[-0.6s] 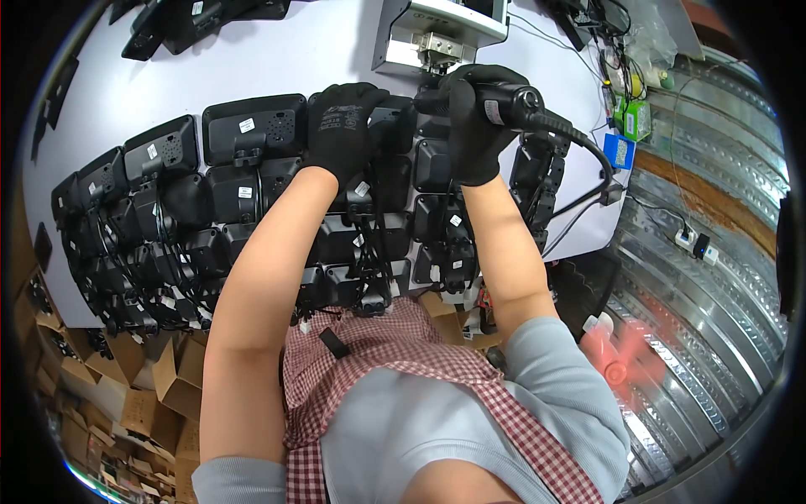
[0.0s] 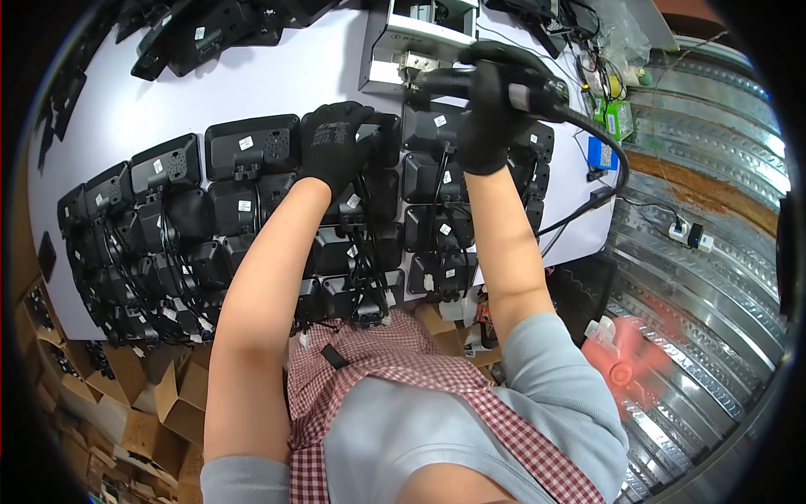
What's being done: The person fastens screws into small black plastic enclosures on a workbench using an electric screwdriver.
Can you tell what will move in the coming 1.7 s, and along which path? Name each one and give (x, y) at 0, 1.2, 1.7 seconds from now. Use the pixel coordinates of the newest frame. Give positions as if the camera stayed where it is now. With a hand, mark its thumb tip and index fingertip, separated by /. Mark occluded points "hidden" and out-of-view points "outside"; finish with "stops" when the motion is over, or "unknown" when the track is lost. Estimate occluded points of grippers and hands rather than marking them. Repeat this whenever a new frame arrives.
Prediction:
black corded electric screwdriver: (496, 89) (472, 176) (447, 172)
right hand: (475, 70)/(485, 56) (453, 162)/(459, 142) (399, 167)/(407, 160)

